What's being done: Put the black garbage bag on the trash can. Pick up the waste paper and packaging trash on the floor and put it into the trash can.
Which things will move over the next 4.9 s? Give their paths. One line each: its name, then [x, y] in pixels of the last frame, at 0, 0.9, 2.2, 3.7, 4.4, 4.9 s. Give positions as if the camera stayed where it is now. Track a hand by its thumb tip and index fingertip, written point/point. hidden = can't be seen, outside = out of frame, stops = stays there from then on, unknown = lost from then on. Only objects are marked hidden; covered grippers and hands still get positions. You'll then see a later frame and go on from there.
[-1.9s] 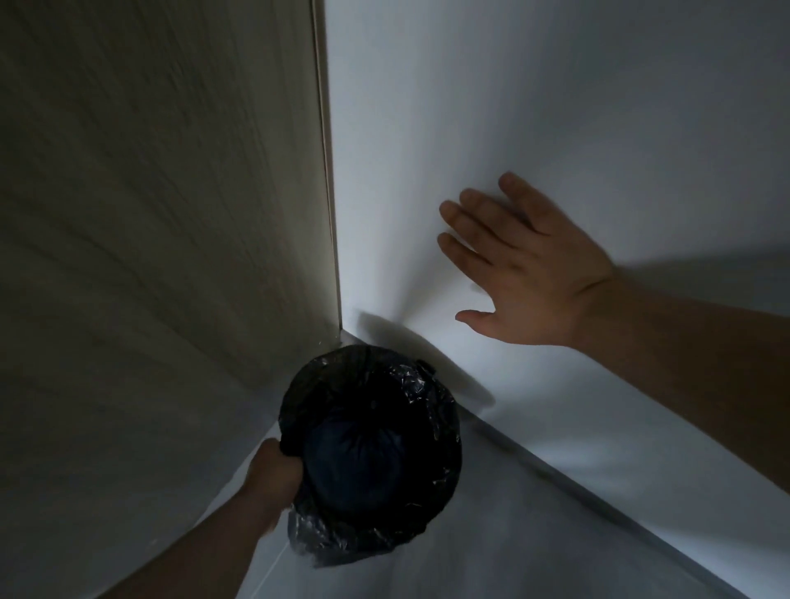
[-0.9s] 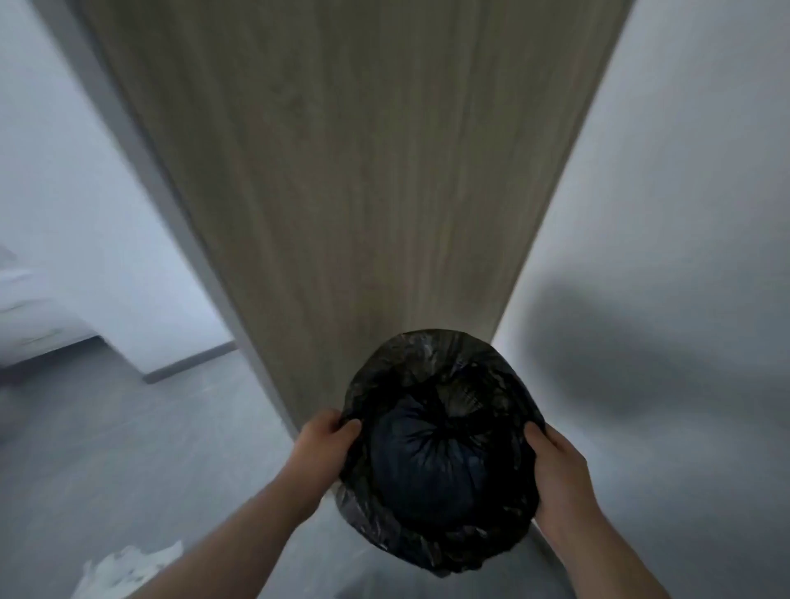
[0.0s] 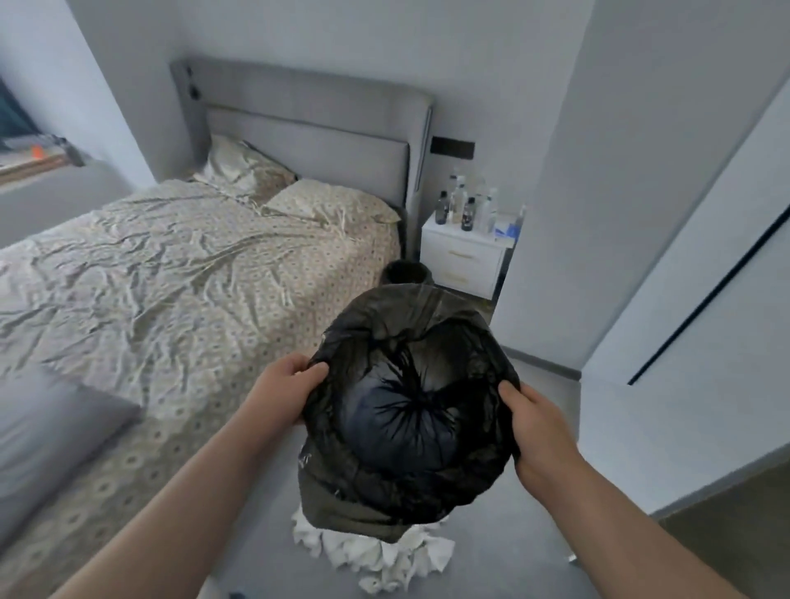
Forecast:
trash can lined with black bag: [410, 410] [339, 315] [341, 363] [330, 412] stops
left hand: [330, 365]/[319, 382] [267, 283]/[267, 296] [312, 346]/[312, 349] [309, 390]/[301, 391] [375, 450]/[380, 425] [369, 493]/[373, 472]
right hand: [498, 383]/[486, 371] [394, 282]/[385, 281] [371, 355]/[368, 354] [361, 392]/[373, 391] [408, 438]/[418, 429] [403, 480]/[409, 472]

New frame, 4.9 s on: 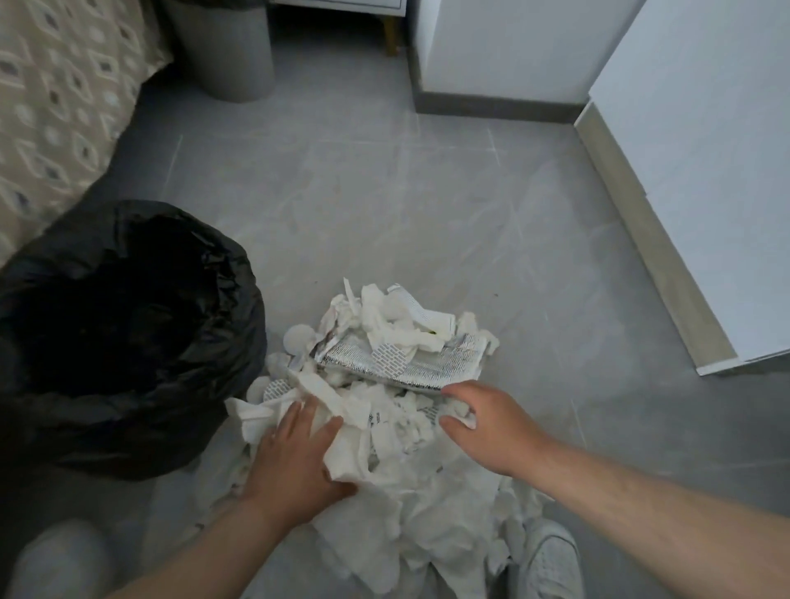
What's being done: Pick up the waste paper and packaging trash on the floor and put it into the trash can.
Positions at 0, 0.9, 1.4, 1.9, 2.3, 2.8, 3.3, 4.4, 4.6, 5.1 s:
torn white tissue: [327, 426] [335, 415] [260, 349] [99, 295] [151, 360] stops
white paper sheet with printed text: [459, 438] [459, 425] [415, 384] [404, 373] [406, 367] [231, 277] [173, 324] [190, 318] stops
clear plastic strip: hidden hidden hidden hidden hidden hidden [159, 251] [125, 196] outside outside
left hand: [359, 488]/[338, 423] [300, 400]/[301, 406] [216, 328]/[212, 329] [38, 274]/[33, 277] [59, 296]/[49, 261] [33, 380]/outside [8, 388]/outside [41, 384]/outside [16, 388]/outside [22, 386]/outside
right hand: [439, 413]/[436, 384] [462, 417]/[472, 418] [410, 356]/[401, 351] [393, 354]/[378, 339] [387, 353]/[370, 341] [147, 227]/[114, 214] [109, 323]/[96, 326] [158, 155]/[139, 161] outside unknown

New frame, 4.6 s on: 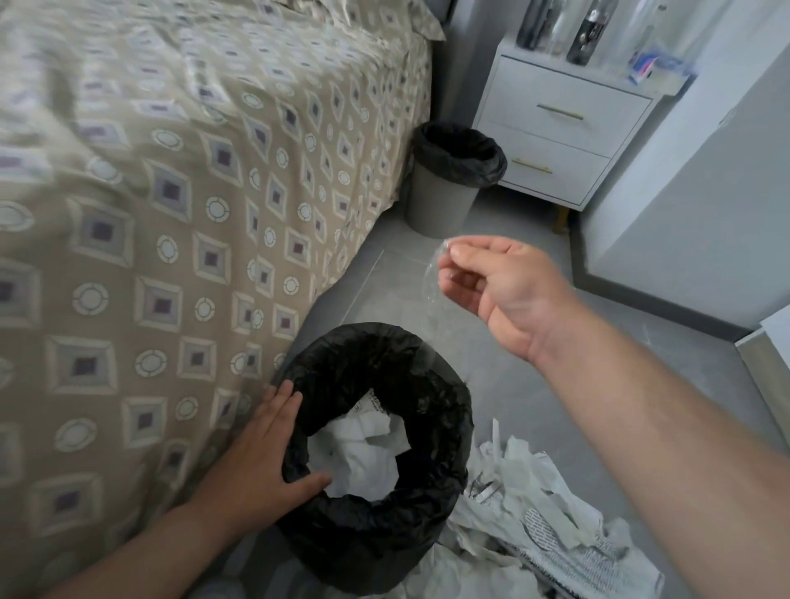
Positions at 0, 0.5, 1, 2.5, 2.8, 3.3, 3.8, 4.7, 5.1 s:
clear plastic strip: [431, 309] [416, 142] [413, 327] [416, 370] hidden hidden hidden hidden hidden
bunch of white tissue scraps: hidden hidden hidden hidden hidden hidden [471, 587] [380, 407] [347, 426]
crumpled white tissues: hidden hidden hidden hidden hidden hidden outside [587, 595] [567, 595]
left hand: [330, 479]/[299, 380] [329, 476]/[300, 381] [330, 475]/[299, 380] [418, 412]/[407, 408] [376, 460]/[355, 474] outside/[538, 545] [501, 591]/[503, 583] [374, 396]/[377, 393] [373, 421]/[363, 378]
right hand: [448, 250]/[443, 247] outside [451, 295]/[449, 292] [632, 573]/[630, 556] [619, 598]/[621, 598] outside outside outside outside

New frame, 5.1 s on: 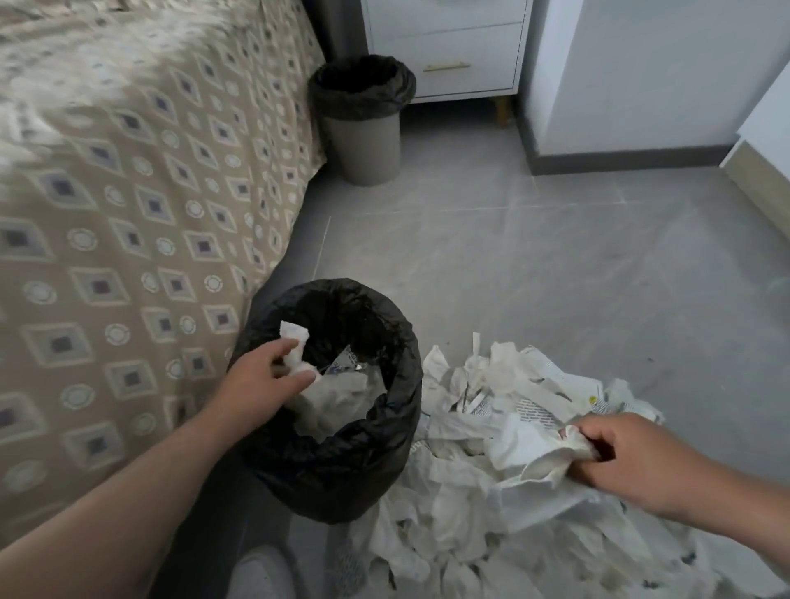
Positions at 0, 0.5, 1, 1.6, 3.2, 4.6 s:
crumpled white tissues: [537, 463] [455, 340] [290, 291] [332, 386] stops
white tissue strip: hidden hidden hidden hidden [470, 478] [326, 348]
silver foil bag with yellow label: [549, 408] [549, 408] [549, 408] [549, 408] [578, 433] [660, 271]
left hand: [314, 375]/[299, 342] [288, 418]/[242, 364] [276, 421]/[233, 361] [321, 399]/[295, 319] [469, 494]/[452, 496] [287, 392]/[250, 347]
right hand: [565, 472]/[588, 465] [475, 344]/[473, 334] [305, 288]/[303, 278] [408, 312]/[401, 304] [661, 453]/[646, 434] [747, 251]/[774, 247]

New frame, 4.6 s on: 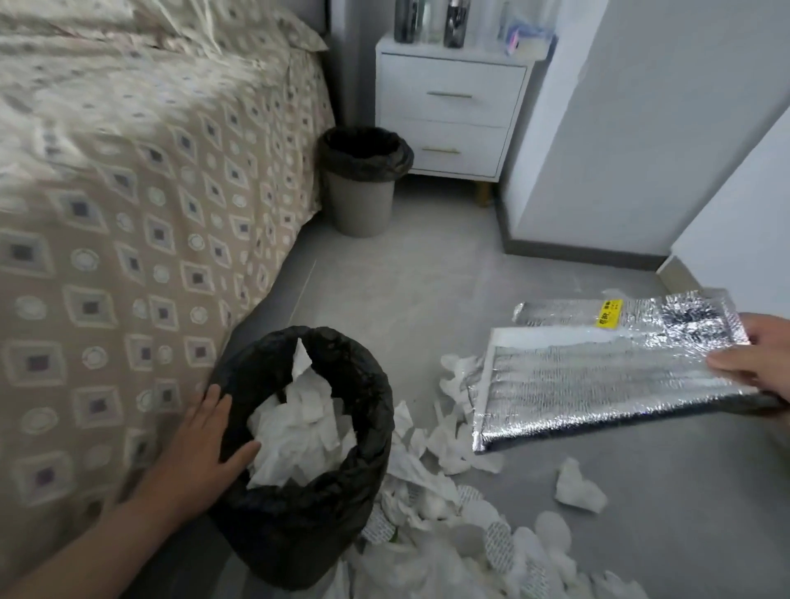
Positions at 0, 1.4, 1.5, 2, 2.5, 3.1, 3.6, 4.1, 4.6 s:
silver foil bag with yellow label: [611, 368] [318, 429] [320, 427] [346, 403] stops
round white paper with tissue scraps: hidden hidden hidden hidden [481, 533] [459, 555] [491, 542] [405, 425] [290, 386]
printed round paper with tissue scraps: hidden hidden hidden hidden [512, 545] [503, 544] [559, 512] [542, 461] [513, 450]
left hand: [259, 436]/[228, 385] [241, 447]/[233, 390] [240, 447]/[233, 389] [296, 437]/[284, 400] [494, 551]/[476, 485] [446, 566]/[465, 566] [478, 553]/[481, 556] [417, 442]/[419, 436] [299, 398]/[294, 401]
right hand: [676, 363]/[695, 361] [360, 409]/[351, 402] [358, 410]/[357, 379] [463, 421]/[474, 405] [572, 548]/[575, 522] [489, 559]/[492, 524] [557, 524]/[557, 519] [523, 472]/[523, 453] [500, 461]/[497, 442]

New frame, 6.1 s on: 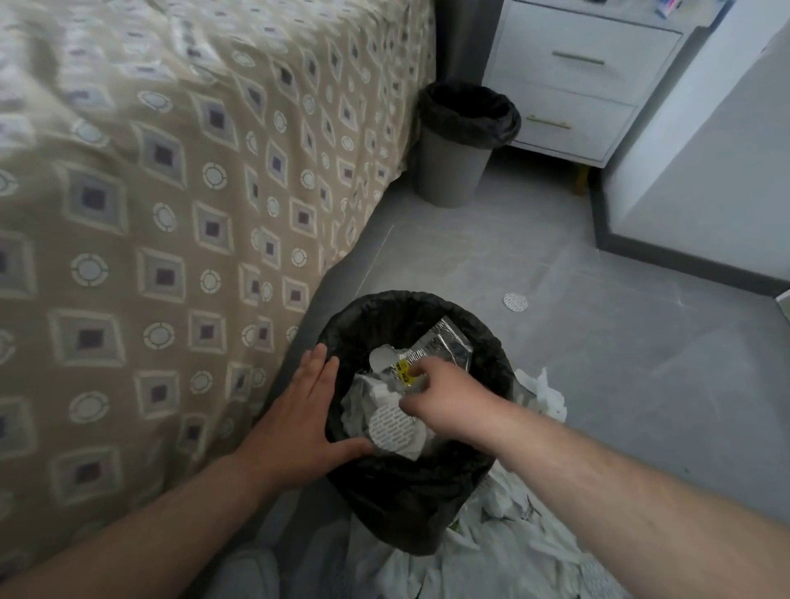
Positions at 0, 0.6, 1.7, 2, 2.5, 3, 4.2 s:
printed round paper with tissue scraps: [395, 426] [418, 432] [418, 432] [418, 432] hidden hidden hidden
crumpled white tissues: hidden outside outside outside [477, 398] [419, 400] hidden
white tissue sheet: hidden hidden outside [621, 573] [613, 555] [618, 537] [381, 373]
left hand: [370, 445]/[331, 347] outside/[572, 572] outside [528, 565]/[544, 569] [432, 375]/[436, 381] [399, 395]/[400, 378] [388, 453]/[345, 337]
right hand: [400, 399]/[403, 368] [687, 586]/[667, 570] outside outside [658, 596]/outside [660, 579]/[678, 585] [373, 413]/[397, 364]

